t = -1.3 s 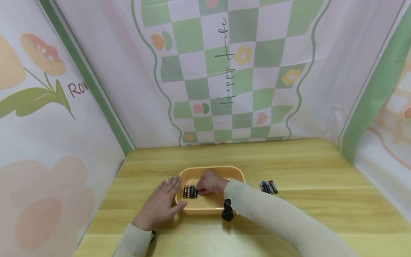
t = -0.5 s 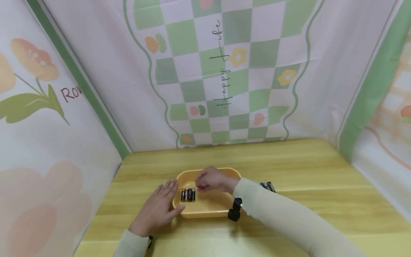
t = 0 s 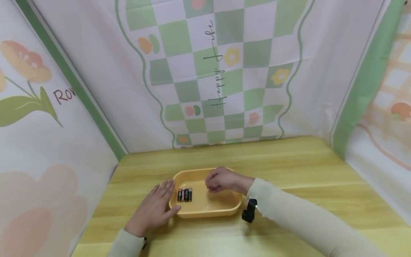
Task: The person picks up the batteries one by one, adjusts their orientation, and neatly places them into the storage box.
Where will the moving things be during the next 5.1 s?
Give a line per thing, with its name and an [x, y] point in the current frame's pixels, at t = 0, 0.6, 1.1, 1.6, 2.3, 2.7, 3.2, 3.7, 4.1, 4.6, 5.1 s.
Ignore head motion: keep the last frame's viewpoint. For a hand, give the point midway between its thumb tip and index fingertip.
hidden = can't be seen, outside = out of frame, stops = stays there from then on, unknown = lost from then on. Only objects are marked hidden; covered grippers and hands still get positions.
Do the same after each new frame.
black battery with green marking: [267, 188] [267, 188] [267, 188] [267, 188] [267, 188] [267, 188] [267, 188] [270, 188] [270, 188] [270, 182] [269, 179]
right hand: [215, 184] [233, 179] [249, 179] [264, 172] [275, 180] [277, 181] [276, 183] [277, 184] [278, 186] [277, 180] [275, 176]

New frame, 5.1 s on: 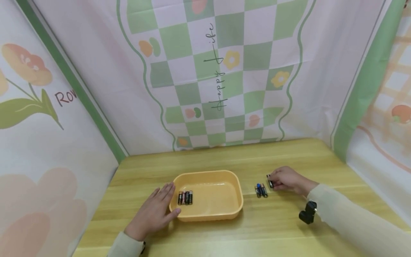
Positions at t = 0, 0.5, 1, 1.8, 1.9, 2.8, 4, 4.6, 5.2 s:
black battery with green marking: [270, 181] [270, 180] [268, 178] [257, 177] [256, 177] [249, 178] [239, 180] [234, 181] [229, 183]
right hand: [276, 179] [276, 177] [274, 175] [265, 173] [264, 172] [256, 173] [246, 175] [241, 176] [236, 179]

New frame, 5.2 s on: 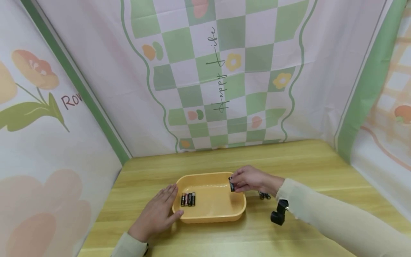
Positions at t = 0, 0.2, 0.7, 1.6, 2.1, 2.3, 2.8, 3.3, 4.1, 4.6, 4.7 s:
black battery with green marking: [232, 184] [230, 185] [225, 186] [217, 187] [213, 188] [211, 189] [207, 190] [205, 191] [201, 196] [199, 199] [197, 199]
right hand: [239, 181] [237, 181] [232, 182] [224, 183] [221, 184] [218, 185] [214, 186] [212, 187] [208, 194] stops

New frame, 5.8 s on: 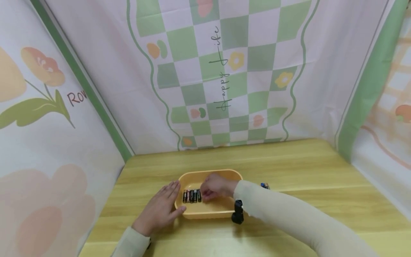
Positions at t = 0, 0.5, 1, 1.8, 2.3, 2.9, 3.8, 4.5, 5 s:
right hand: [210, 193] [211, 186] [216, 182] [230, 175] [241, 172] [252, 172] [266, 176] [272, 179] [275, 182]

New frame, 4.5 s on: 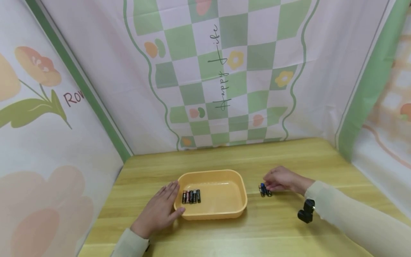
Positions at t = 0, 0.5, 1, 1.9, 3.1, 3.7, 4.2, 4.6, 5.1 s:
black battery with gold end: [268, 191] [268, 191] [268, 191] [271, 191] [272, 187] [271, 185] [268, 183] [265, 182] [263, 181]
right hand: [272, 179] [275, 182] [274, 186] [279, 187] [278, 183] [276, 183] [274, 180] [272, 179] [269, 177]

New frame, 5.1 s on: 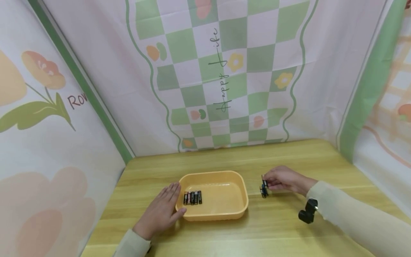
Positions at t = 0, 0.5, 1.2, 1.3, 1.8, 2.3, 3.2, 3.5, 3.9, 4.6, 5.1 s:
black battery with gold end: [264, 182] [262, 181] [251, 181] [248, 182] [243, 182] [240, 181] [229, 181] [225, 181] [221, 182] [217, 184] [214, 187]
right hand: [270, 178] [267, 177] [257, 177] [256, 178] [249, 178] [247, 177] [236, 178] [232, 178] [228, 179] [225, 181] [220, 183]

